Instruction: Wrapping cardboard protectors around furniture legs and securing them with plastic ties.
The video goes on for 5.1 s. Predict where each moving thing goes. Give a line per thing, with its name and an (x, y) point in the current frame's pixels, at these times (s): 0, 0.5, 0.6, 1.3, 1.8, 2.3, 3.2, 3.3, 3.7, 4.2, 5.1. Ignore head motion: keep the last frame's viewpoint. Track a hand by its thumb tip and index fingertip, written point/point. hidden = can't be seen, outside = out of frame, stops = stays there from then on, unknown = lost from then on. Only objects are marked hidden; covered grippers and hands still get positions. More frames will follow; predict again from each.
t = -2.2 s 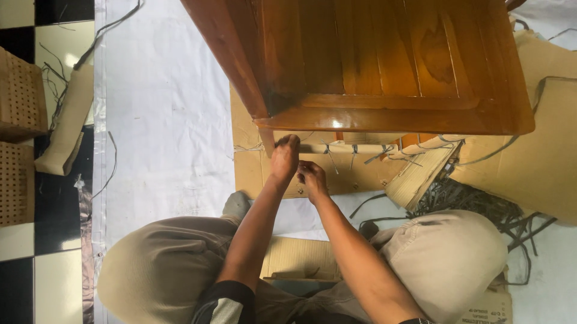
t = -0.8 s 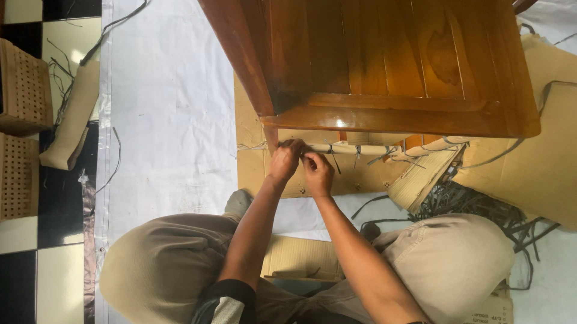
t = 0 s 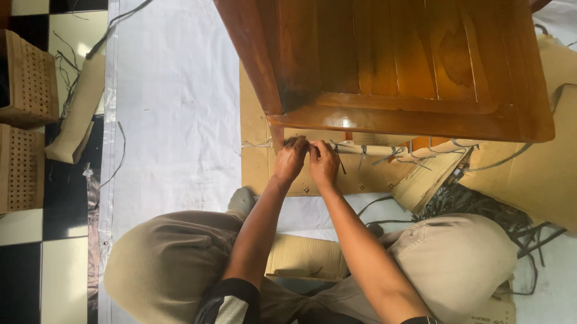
right hand: (310, 146)/(309, 145) (310, 145)/(311, 144) (310, 145)/(311, 144) (310, 147)/(313, 147) (309, 144)/(310, 145) (309, 148)/(308, 146) (308, 149)/(308, 147) (308, 150)/(308, 147) (308, 150)/(306, 147) (308, 150)/(307, 147) (308, 158)/(306, 158)

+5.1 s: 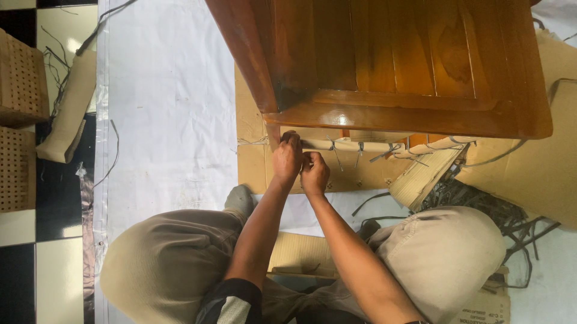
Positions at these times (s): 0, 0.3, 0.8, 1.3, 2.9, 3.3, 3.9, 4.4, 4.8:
varnished wooden chair: (371, 67) (371, 67) (371, 67) (371, 67) (371, 67) (371, 67) (353, 89) (357, 84) (359, 73)
black plastic tie: (302, 150) (303, 150) (303, 151) (322, 153) stops
left hand: (299, 141)/(299, 140) (301, 141)/(300, 140) (299, 141)/(301, 137) (296, 166)/(295, 148) (308, 195)/(311, 191) (310, 182)/(309, 180) (249, 98)/(257, 97) (246, 57)/(259, 60) (246, 45)/(261, 50)
right hand: (306, 156)/(304, 156) (304, 158)/(304, 158) (303, 160)/(303, 160) (303, 179)/(305, 179) unknown

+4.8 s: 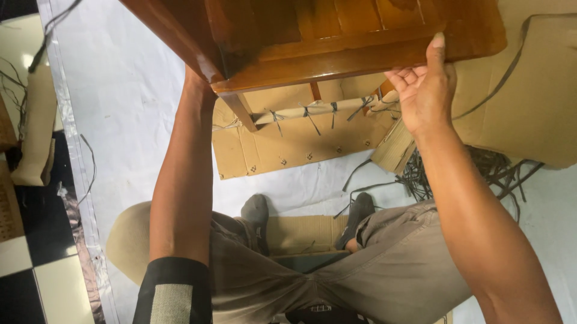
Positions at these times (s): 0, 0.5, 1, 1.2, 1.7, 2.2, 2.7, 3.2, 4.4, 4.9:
varnished wooden chair: (311, 38) (299, 15) (298, 7) (297, 9) (296, 14) (294, 14) (292, 14) (292, 12) (293, 6) (303, 12)
large flat cardboard sheet: (302, 124) (302, 124) (302, 124) (302, 124) (302, 124) (302, 124) (286, 89) (287, 92) (289, 100) (295, 108)
left hand: (191, 24)/(210, 28) (173, 10)/(195, 14) (194, 29)/(215, 33) (199, 35)/(222, 37) (208, 60)/(231, 54) (234, 135)/(228, 137) (243, 160)/(236, 165) (245, 158)/(241, 161) (294, 169)/(289, 176) (313, 168)/(306, 163)
right hand: (442, 41)/(413, 47) (429, 2)/(403, 6) outside outside outside (375, 35)/(362, 45) (261, 119)/(265, 102) (254, 114)/(267, 107) (334, 136)/(338, 135) (378, 169)/(378, 169)

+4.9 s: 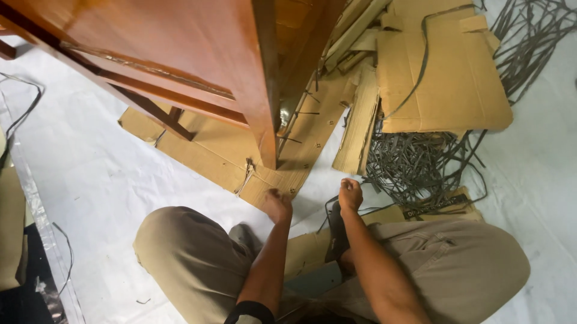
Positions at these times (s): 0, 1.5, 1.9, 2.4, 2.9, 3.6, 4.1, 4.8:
corrugated cardboard strip: (358, 121) (343, 131) (342, 142) (321, 147) (270, 167) (268, 158) stops
left hand: (283, 195)/(277, 192) (326, 158)/(314, 141) (341, 160)/(320, 129) (336, 169)/(327, 161) (286, 172)/(264, 164) (279, 167)/(250, 148) (284, 171)/(246, 156) (312, 200)/(307, 204)
right hand: (344, 179)/(345, 178) (334, 147)/(340, 136) (372, 140)/(370, 138) (325, 164)/(328, 151) (283, 171)/(289, 162) (284, 157)/(285, 151) (284, 163)/(283, 156) (326, 175)/(325, 172)

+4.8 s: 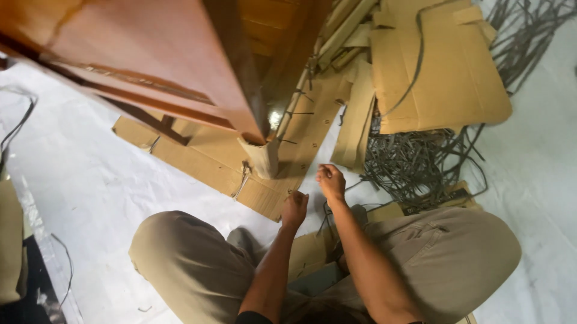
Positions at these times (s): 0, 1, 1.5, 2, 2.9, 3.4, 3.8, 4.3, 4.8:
black plastic tie: hidden hidden (345, 177) (335, 182) (323, 142) (279, 136) (254, 139) (221, 142) (224, 153)
left hand: (308, 196)/(303, 200) (321, 205)/(319, 205) (326, 192)/(325, 194) (320, 188)/(321, 188) (295, 195)/(294, 194) (244, 162)/(232, 153) (248, 156)/(245, 138) (242, 149)/(250, 138) (241, 149)/(239, 149)
right hand: (321, 170)/(319, 167) (381, 176)/(383, 165) (342, 188)/(340, 183) (322, 201)/(322, 203) (323, 150)/(321, 151) (280, 140)/(277, 138) (262, 163)/(266, 162) (251, 166)/(260, 153) (251, 165)/(261, 150)

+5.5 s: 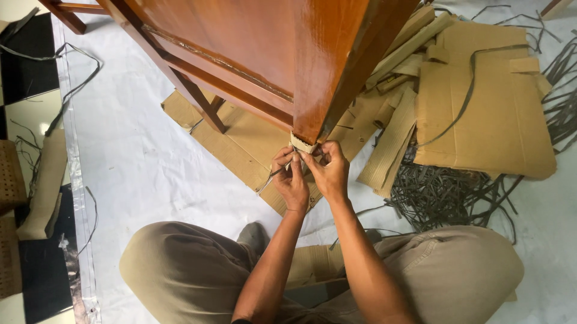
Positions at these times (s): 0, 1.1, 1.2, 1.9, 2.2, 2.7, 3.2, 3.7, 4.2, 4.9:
black plastic tie: (290, 159) (306, 160) (307, 161) (311, 161) (307, 159) (308, 160) (304, 160) (303, 159) (311, 158) (308, 157)
left hand: (296, 155)/(295, 156) (305, 165)/(303, 165) (307, 166)/(304, 167) (312, 166)/(309, 167) (312, 173)/(310, 172) (308, 174)/(305, 170) (303, 166)/(303, 169) (277, 157)/(300, 160) (309, 160)/(309, 161) (309, 166)/(307, 160)
right hand: (301, 154)/(317, 152) (313, 170)/(312, 169) (312, 172)/(310, 170) (321, 170)/(319, 168) (307, 163)/(308, 165) (310, 167)/(310, 164) (311, 168)/(306, 163) (311, 166)/(311, 165) stops

